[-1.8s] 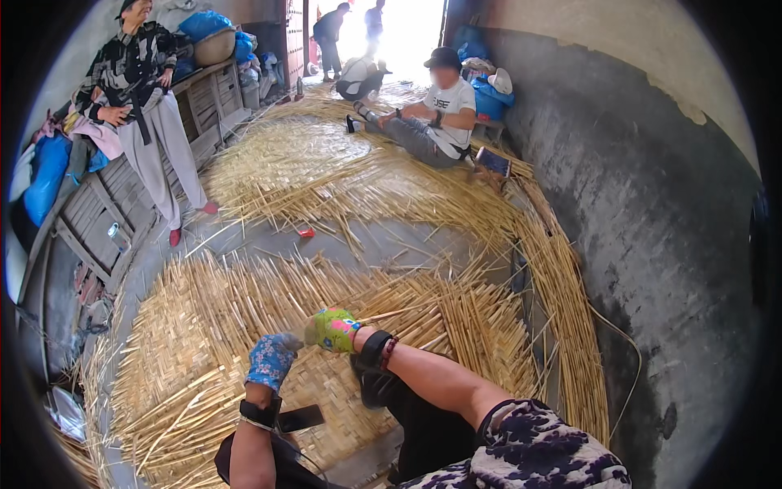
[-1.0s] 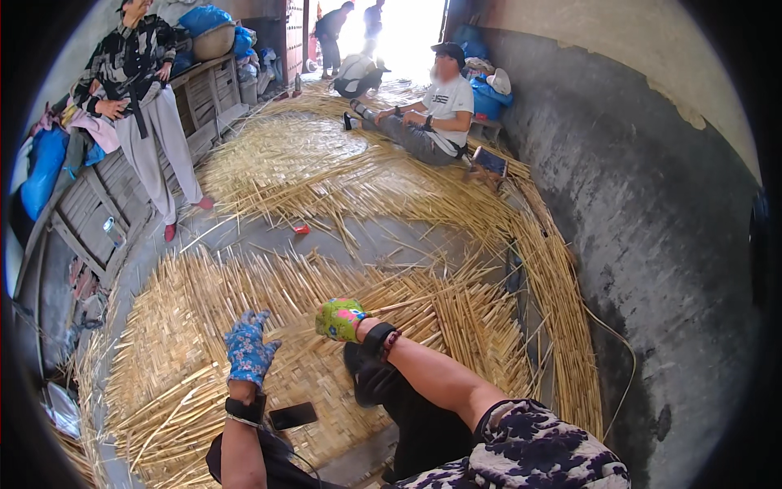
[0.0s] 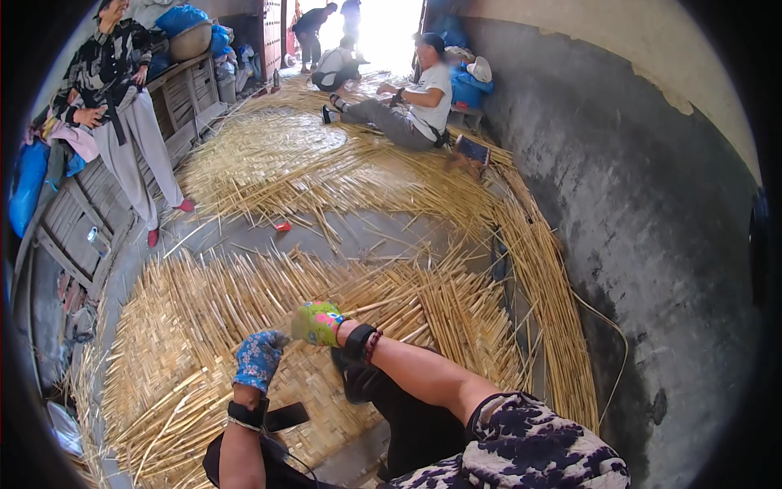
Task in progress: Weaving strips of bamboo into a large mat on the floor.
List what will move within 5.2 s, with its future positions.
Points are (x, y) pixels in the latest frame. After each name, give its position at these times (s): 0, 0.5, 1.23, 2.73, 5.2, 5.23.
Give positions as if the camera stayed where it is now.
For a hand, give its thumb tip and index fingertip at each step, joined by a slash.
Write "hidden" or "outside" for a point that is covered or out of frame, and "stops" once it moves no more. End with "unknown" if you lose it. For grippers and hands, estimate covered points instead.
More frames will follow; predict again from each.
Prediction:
left hand: (284, 347)/(284, 339) (289, 345)/(286, 339) (209, 406)/(165, 246) (286, 299)/(293, 301) (317, 307)/(318, 301) (317, 309)/(318, 304)
right hand: (306, 339)/(303, 332) (306, 336)/(305, 333) (395, 149)/(388, 139) (304, 299)/(303, 297) (340, 324)/(337, 322) (341, 324)/(337, 323)

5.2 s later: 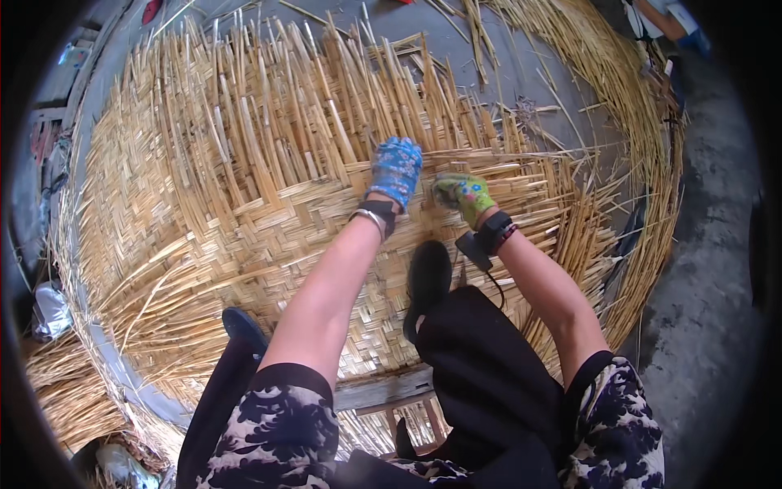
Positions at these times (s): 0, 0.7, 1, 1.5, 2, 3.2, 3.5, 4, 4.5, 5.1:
left hand: (415, 154)/(420, 145) (407, 135)/(400, 137) (413, 148)/(414, 142) (412, 167)/(414, 154) (456, 157)/(422, 116) (468, 108)/(468, 106) (470, 116)/(471, 110) (476, 137)/(477, 136) (452, 126)/(452, 118) (466, 138)/(465, 130)
right hand: (442, 191)/(436, 183) (442, 138)/(433, 134) (460, 132)/(453, 121) (500, 153)/(485, 145) (482, 217)/(479, 200) (479, 213)/(473, 214) (489, 222)/(482, 219) (491, 228)/(487, 219) (474, 221)/(469, 214) (476, 234)/(473, 225)

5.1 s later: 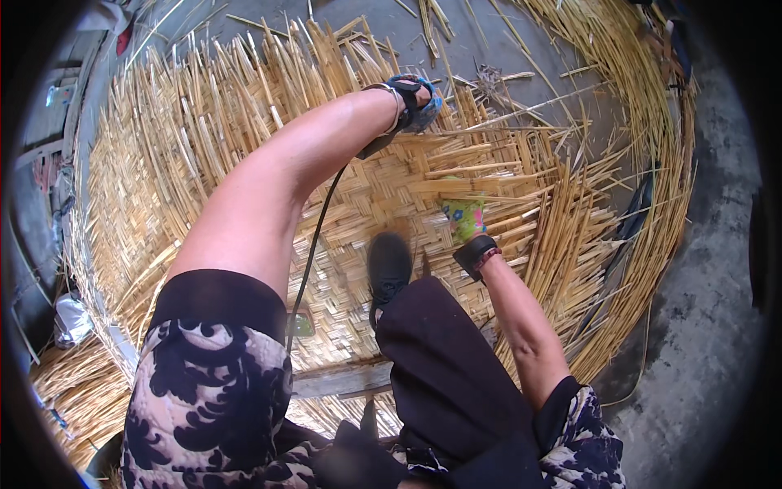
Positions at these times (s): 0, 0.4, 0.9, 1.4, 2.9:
left hand: (413, 124)/(409, 117) (428, 123)/(422, 117) (444, 127)/(448, 127) (418, 112)/(418, 109) (269, 333)/(258, 319)
right hand: (446, 221)/(444, 211) (444, 210)/(440, 201) (460, 210)/(455, 210) (448, 208)/(439, 205) (425, 215)/(425, 200)

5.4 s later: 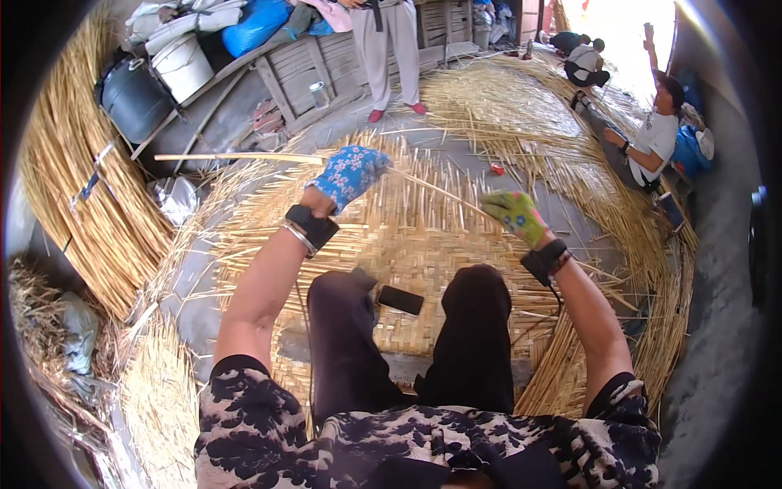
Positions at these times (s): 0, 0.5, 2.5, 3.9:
long flat bamboo strip: (367, 165) (355, 148) (382, 167) (365, 176)
left hand: (371, 171)/(386, 165) (412, 221)/(408, 223) (419, 197)/(426, 201) (430, 210)/(435, 211)
right hand: (502, 213)/(487, 197) (487, 206)/(470, 205) (459, 245)/(456, 245) (465, 270)/(466, 259)

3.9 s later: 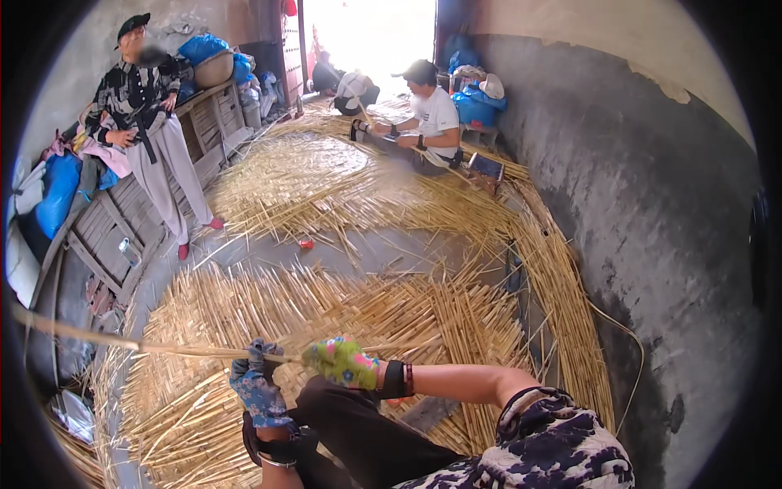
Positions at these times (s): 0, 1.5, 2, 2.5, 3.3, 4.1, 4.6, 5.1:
long flat bamboo strip: (183, 350) (170, 341) (175, 334) (179, 345) (176, 336) (159, 323) (137, 337) (147, 307)
left hand: (252, 349)/(258, 344) (201, 364)/(206, 354) (221, 371)/(225, 355) (238, 376)/(236, 366) (231, 368)/(223, 356) (238, 374)/(238, 364) (197, 361)/(199, 349) (214, 352)/(214, 342)
right hand: (320, 376)/(314, 366) (272, 385)/(264, 383) (290, 388)/(276, 386) (272, 387)/(265, 383) (269, 378)/(256, 376) (265, 364)/(254, 367) (269, 400)/(261, 393) (265, 356)/(247, 358)

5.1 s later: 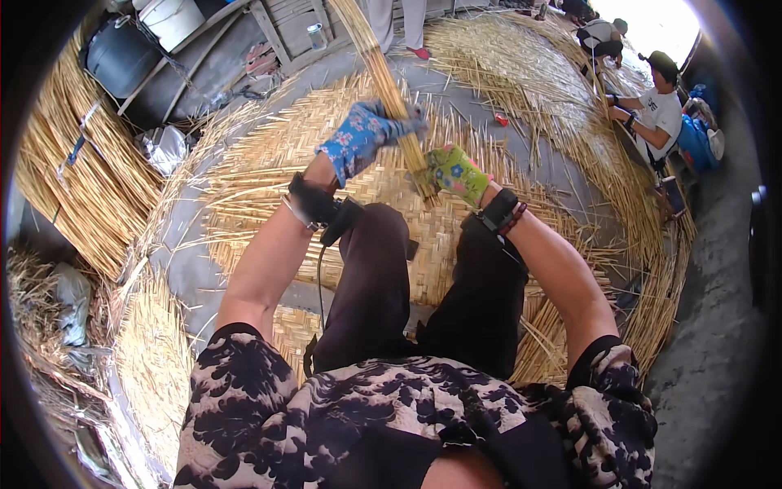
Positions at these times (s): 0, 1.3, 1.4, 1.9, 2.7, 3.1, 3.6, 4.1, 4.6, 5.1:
long flat bamboo strip: (370, 51) (432, 122) (430, 121) (462, 138) (498, 88) (609, 66) (607, 86) (601, 108) (599, 106) (613, 75)
orange-handled scissors: hidden (479, 279) (485, 279) (511, 256) (498, 323) stops
left hand: (416, 122)/(419, 116) (463, 140)/(458, 134) (465, 141)/(464, 137) (503, 155)/(506, 152) (524, 220)/(528, 213) (512, 251)/(512, 246) (479, 244)/(485, 239) (459, 252)/(461, 238) (459, 250)/(463, 237) (386, 204)/(392, 157)
right hand: (449, 162)/(430, 153) (483, 288)/(490, 280) (482, 287)/(492, 278) (496, 262)/(509, 235) (528, 254)/(522, 238) (543, 238)/(523, 222) (535, 202)/(497, 200) (525, 221)/(488, 208) (518, 235)/(495, 203) (570, 167)/(529, 150)

